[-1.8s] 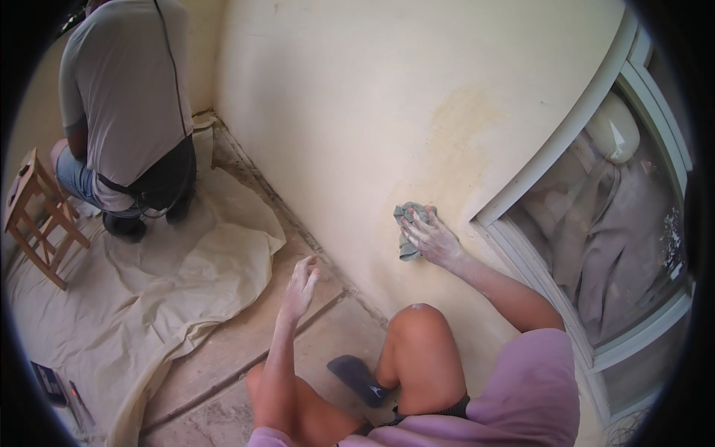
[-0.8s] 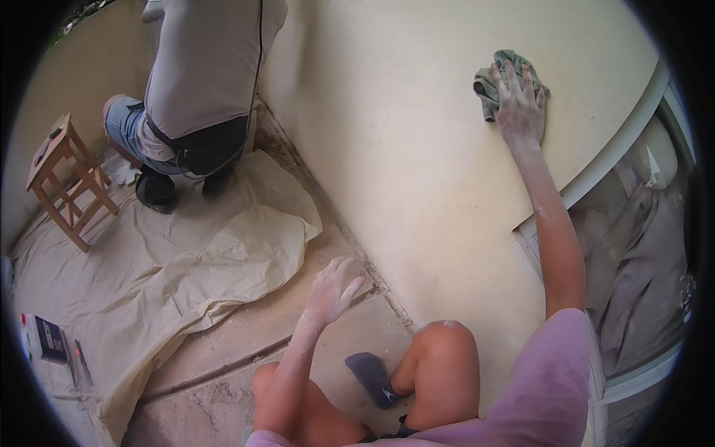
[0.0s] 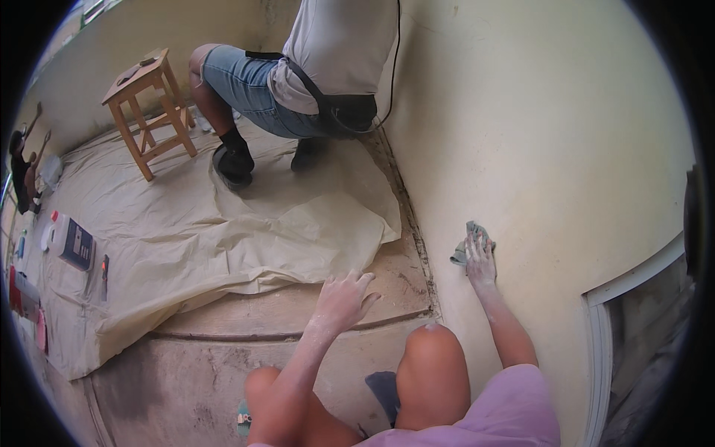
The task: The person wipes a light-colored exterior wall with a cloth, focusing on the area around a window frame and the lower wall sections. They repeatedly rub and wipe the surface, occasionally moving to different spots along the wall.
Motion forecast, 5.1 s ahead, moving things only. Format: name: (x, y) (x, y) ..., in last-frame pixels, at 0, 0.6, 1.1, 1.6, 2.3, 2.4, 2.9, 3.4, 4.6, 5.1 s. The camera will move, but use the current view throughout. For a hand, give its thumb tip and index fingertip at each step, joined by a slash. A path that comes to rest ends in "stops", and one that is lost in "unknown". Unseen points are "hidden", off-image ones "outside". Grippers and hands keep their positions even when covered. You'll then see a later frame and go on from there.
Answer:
gray-green cloth: (470, 242) (436, 213) (515, 111) (511, 216) (477, 334) (479, 347) (440, 291) (429, 262) (547, 410) outside
left hand: (377, 296)/(369, 278) (295, 312)/(289, 294) (318, 310)/(310, 292) (320, 303)/(317, 286) (374, 319)/(372, 301) (383, 323)/(381, 307) (345, 319)/(340, 303) (358, 282)/(358, 268) (549, 344)/(570, 340) (563, 418)/(585, 412)
right hand: (470, 258)/(468, 237) (436, 224)/(434, 207) (516, 125)/(517, 100) (513, 229)/(511, 208) (476, 355)/(474, 340) (477, 365)/(475, 350) (444, 302)/(440, 287) (430, 277)/(427, 261) (544, 398)/(557, 414) outside

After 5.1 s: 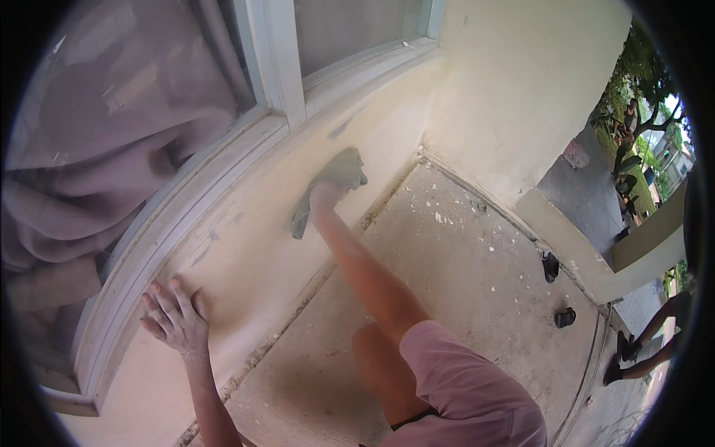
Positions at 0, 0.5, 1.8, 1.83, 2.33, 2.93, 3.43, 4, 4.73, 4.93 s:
gray-green cloth: (334, 182) (416, 106) (385, 149) (379, 159) (404, 212) (390, 137) (432, 189) (425, 214) (420, 210) (430, 213)
left hand: (197, 291)/(170, 276) (198, 306)/(158, 302) (186, 315)/(152, 311) (187, 314)/(153, 309) (296, 247)/(277, 221) (376, 148)/(381, 134) (422, 191)/(425, 184) (422, 213)/(425, 204) (417, 209)/(419, 200) (425, 209)/(426, 202)
right hand: (332, 163)/(345, 163) (425, 90)/(428, 93) (375, 147)/(387, 136) (370, 156)/(383, 144) (397, 215)/(398, 202) (414, 111)/(405, 107) (430, 60)/(430, 54) (445, 59)/(436, 47) (415, 59)/(405, 40) (416, 66)/(404, 49)

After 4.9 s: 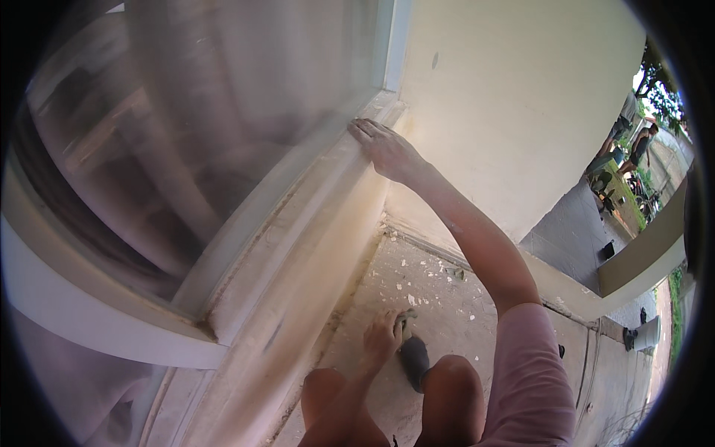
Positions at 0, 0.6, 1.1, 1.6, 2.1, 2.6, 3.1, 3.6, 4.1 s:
gray-green cloth: (403, 325) (377, 325) (376, 321) (380, 316) (413, 328) (408, 326) (400, 339) (371, 429) hidden
left hand: (398, 323)/(398, 312) (379, 321)/(379, 309) (371, 318)/(371, 307) (375, 316)/(376, 304) (408, 323)/(410, 312) (403, 325)/(402, 315) (392, 340)/(393, 332) (360, 429)/(333, 420) unknown
right hand: (373, 145)/(356, 121) (403, 130)/(397, 120) (389, 104)/(386, 100) (394, 158)/(354, 132) (329, 165)/(338, 142) (388, 245)/(396, 228) (274, 317)/(257, 261) (387, 314)/(385, 298) unknown

